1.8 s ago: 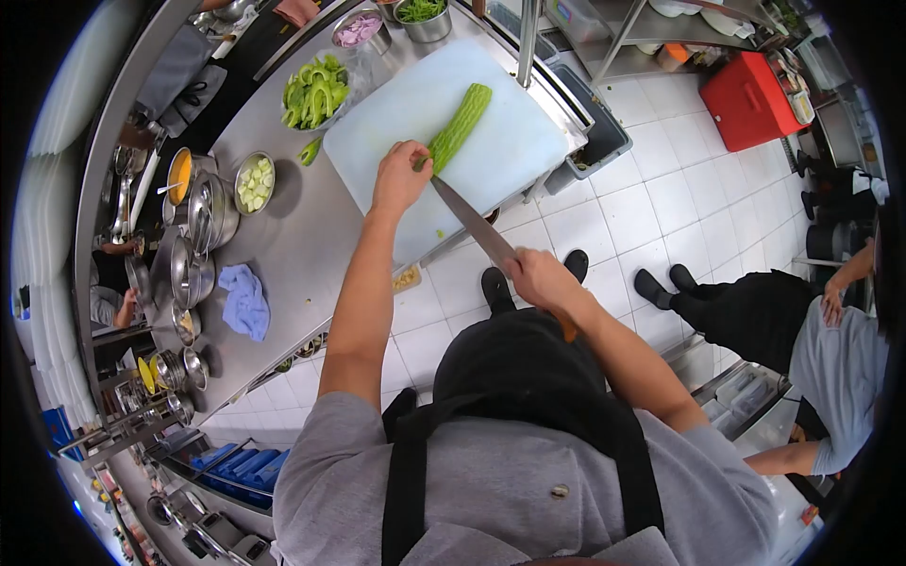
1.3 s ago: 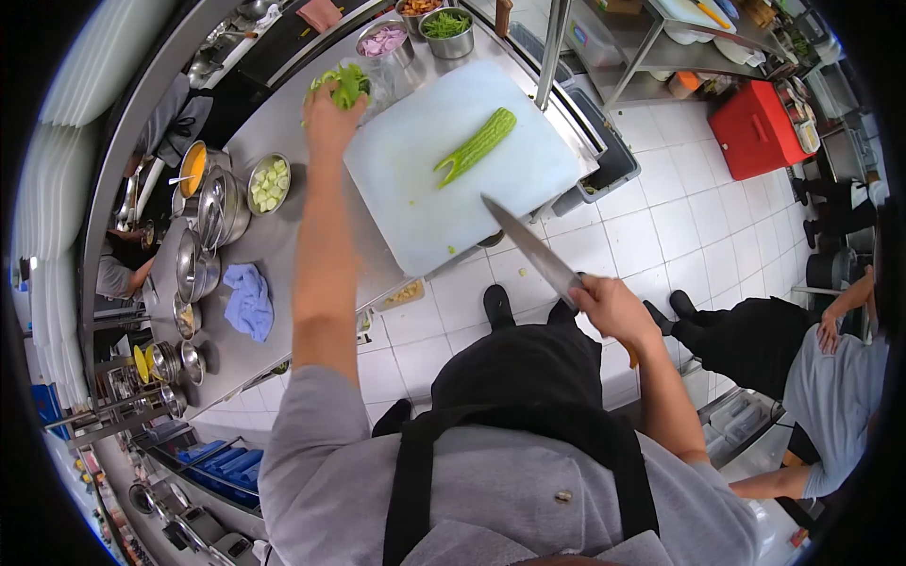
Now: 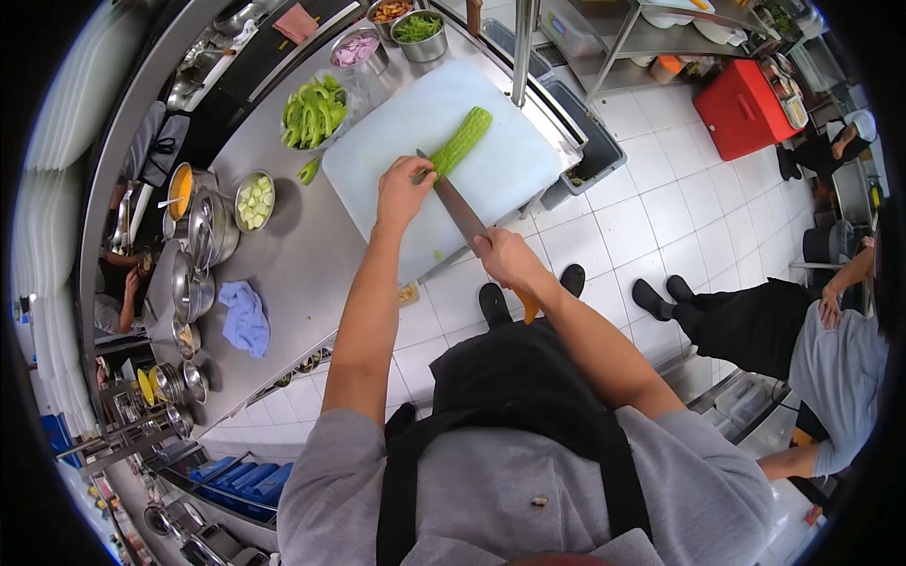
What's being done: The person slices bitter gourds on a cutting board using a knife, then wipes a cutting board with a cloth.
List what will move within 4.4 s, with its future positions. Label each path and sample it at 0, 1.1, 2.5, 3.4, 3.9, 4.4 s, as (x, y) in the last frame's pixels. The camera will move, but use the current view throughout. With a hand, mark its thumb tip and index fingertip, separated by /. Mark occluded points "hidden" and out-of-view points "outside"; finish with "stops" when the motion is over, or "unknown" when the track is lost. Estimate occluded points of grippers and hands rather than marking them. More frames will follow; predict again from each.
chef's knife with orange handle: (469, 226) (508, 185) (492, 214) (534, 271) (485, 130) (480, 144)
left hand: (432, 177)/(428, 166) (434, 163)/(431, 153) (446, 169)/(440, 159) (280, 96)/(258, 99) (450, 157)/(444, 146) (451, 159)/(445, 147)
right hand: (479, 235)/(488, 253) (516, 198)/(522, 220) (499, 223)/(507, 242) (549, 283)/(561, 299) (487, 140)/(494, 159) (483, 150)/(492, 168)

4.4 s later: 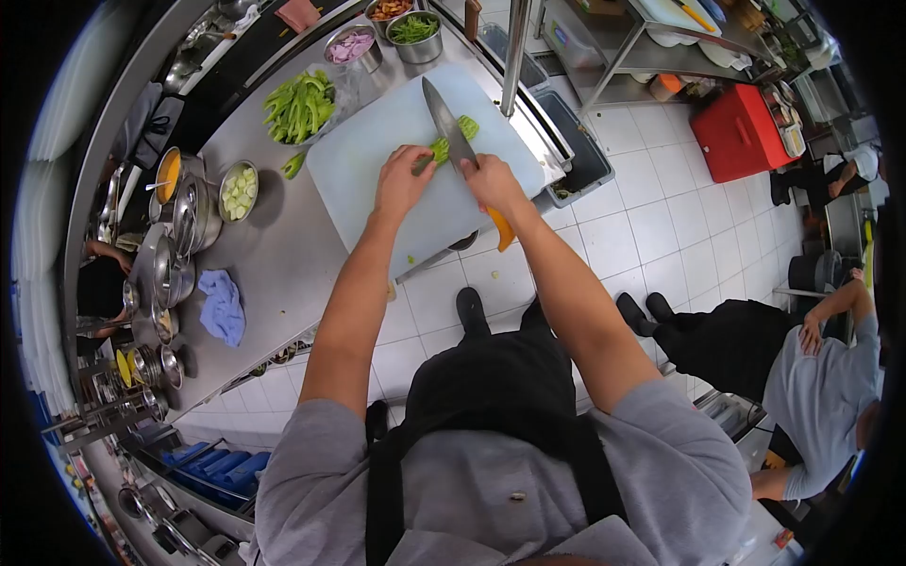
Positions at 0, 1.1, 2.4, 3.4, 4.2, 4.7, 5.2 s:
chef's knife with orange handle: (462, 153) (502, 199) (509, 245) (467, 123) stops
small bitter gourd scrap: hidden hidden hidden hidden (440, 288) (440, 288) (434, 328)
left hand: (432, 165)/(427, 153) (342, 116)/(339, 109) (429, 166)/(422, 159) (525, 273)/(529, 266) (442, 321)/(441, 325) (452, 340)/(452, 340) (443, 359)/(436, 361)
right hand: (464, 159)/(472, 178) (509, 214)/(518, 236) (515, 251)/(527, 262) (656, 327)/(649, 330) (593, 322)/(597, 332) (473, 320)/(479, 316) (441, 275)/(446, 259)

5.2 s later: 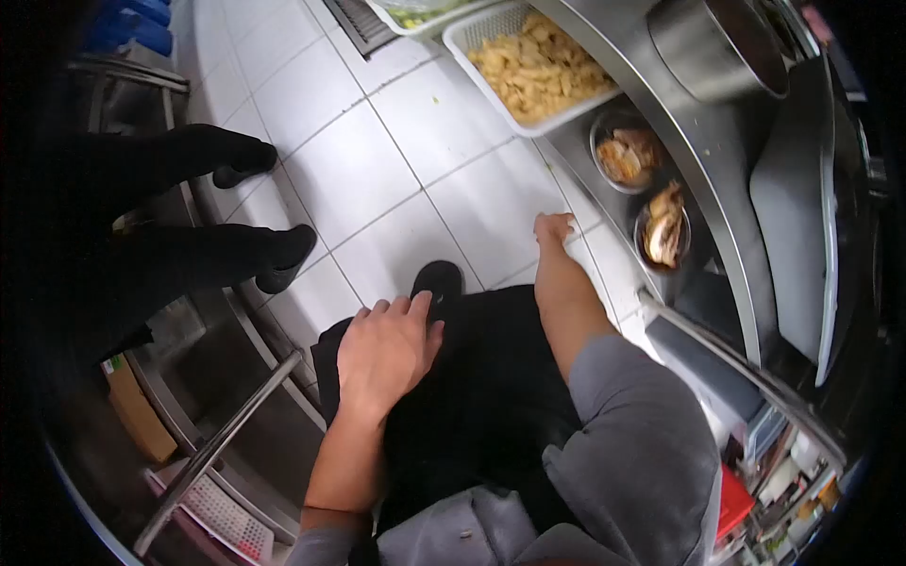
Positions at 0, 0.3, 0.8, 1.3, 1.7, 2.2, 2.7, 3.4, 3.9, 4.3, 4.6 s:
small bitter gourd scrap: (498, 253) (424, 259) hidden hidden hidden hidden hidden hidden hidden hidden hidden
left hand: (431, 320)/(416, 295) (405, 240)/(401, 213) unknown
right hand: (536, 205)/(565, 208) (424, 245)/(438, 223) unknown

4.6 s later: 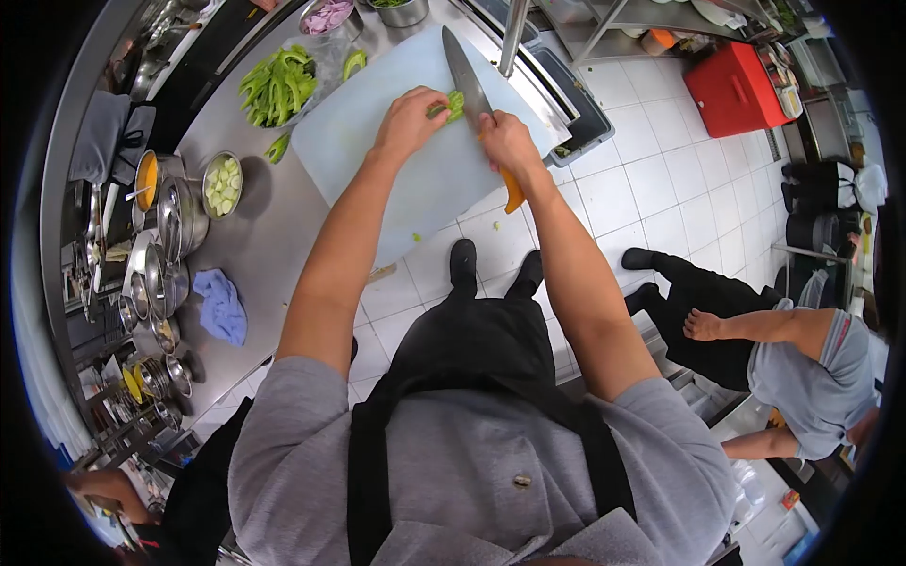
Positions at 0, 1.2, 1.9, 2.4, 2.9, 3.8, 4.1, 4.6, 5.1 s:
chef's knife with orange handle: (478, 110) (559, 224) (489, 104) (505, 177) (552, 171) (478, 92) stops
long green bitter gourd half: (452, 106) (460, 107) (462, 104) (464, 103) (465, 103) (451, 126) (598, 10) hidden hidden
left hand: (447, 113)/(444, 103) (450, 111)/(446, 100) (457, 113)/(455, 103) (456, 113)/(454, 103) (464, 106)/(462, 94) (454, 139)/(422, 95) (377, 162)/(359, 146) (375, 155)/(358, 149) (399, 105)/(384, 99)
right hand: (486, 114)/(486, 132) (562, 239)/(571, 250) (497, 109)/(500, 128) (517, 179)/(520, 203) (563, 183)/(569, 196) (457, 103)/(449, 103) outside outside outside

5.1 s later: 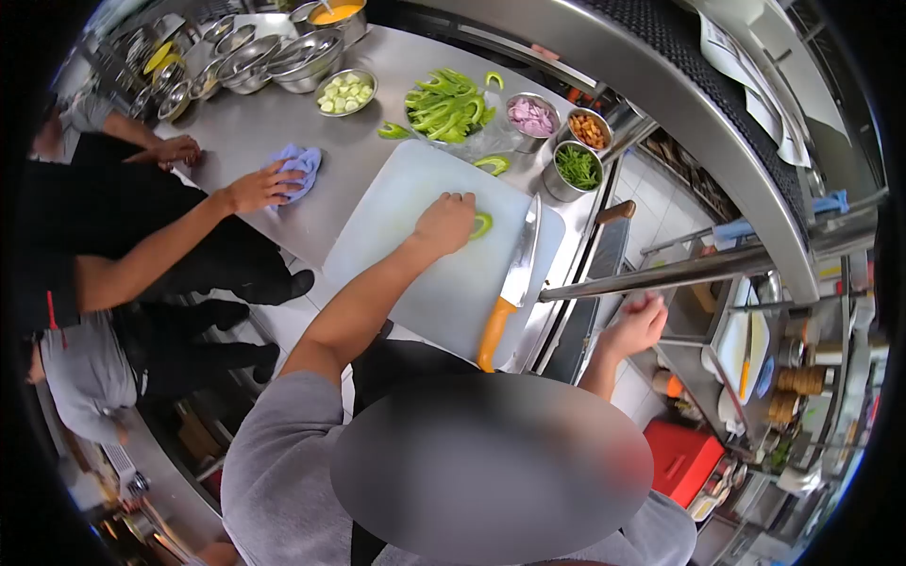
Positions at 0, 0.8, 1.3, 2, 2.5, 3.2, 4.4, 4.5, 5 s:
curved bitter gourd slice: (464, 209) (687, 176) hidden hidden hidden hidden hidden hidden hidden
curved bitter gourd slice: (483, 225) (483, 225) (510, 210) (635, 324) (628, 74) hidden hidden hidden hidden
left hand: (470, 229)/(470, 213) (495, 219)/(501, 196) (502, 207)/(496, 199) (505, 284)/(512, 271) (330, 404)/(327, 398) (525, 429)/(523, 429) (665, 237)/(655, 238) (654, 234)/(646, 234) (647, 142)/(643, 146)
right hand: (655, 292)/(641, 292) (709, 166)/(684, 162) (688, 101)/(659, 101) (646, 305)/(642, 302) (673, 98)/(655, 98) (667, 398)/(665, 398) (763, 307)/(759, 302) (753, 303)/(748, 300) (745, 172)/(738, 175)

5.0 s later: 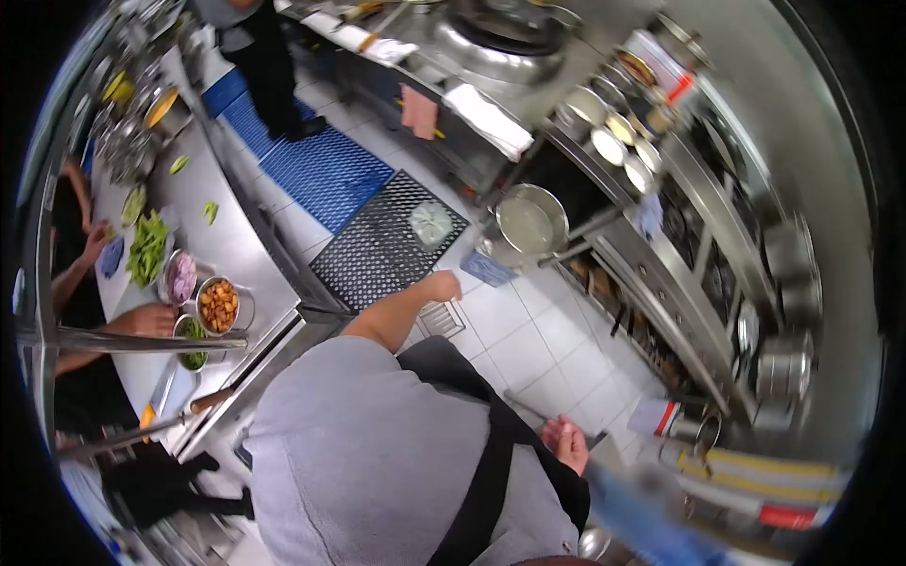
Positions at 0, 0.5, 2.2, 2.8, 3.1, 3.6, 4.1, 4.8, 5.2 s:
forked green bitter gourd slice: hidden hidden hidden hidden hidden (272, 119) (207, 73) (249, 51) outside
left hand: (455, 296)/(453, 299) (331, 240)/(334, 241) (290, 90)/(294, 78) (281, 71)/(281, 60) (291, 105)/(291, 112) (260, 110)/(261, 118) (106, 296)/(101, 325) (76, 369)/(82, 419) unknown
right hand: (567, 424)/(556, 418) (467, 229)/(466, 238) (378, 122)/(381, 120) (368, 134)/(373, 133) (341, 148)/(345, 150) (265, 121)/(267, 125) (202, 70)/(199, 83) (244, 44)/(240, 52) outside

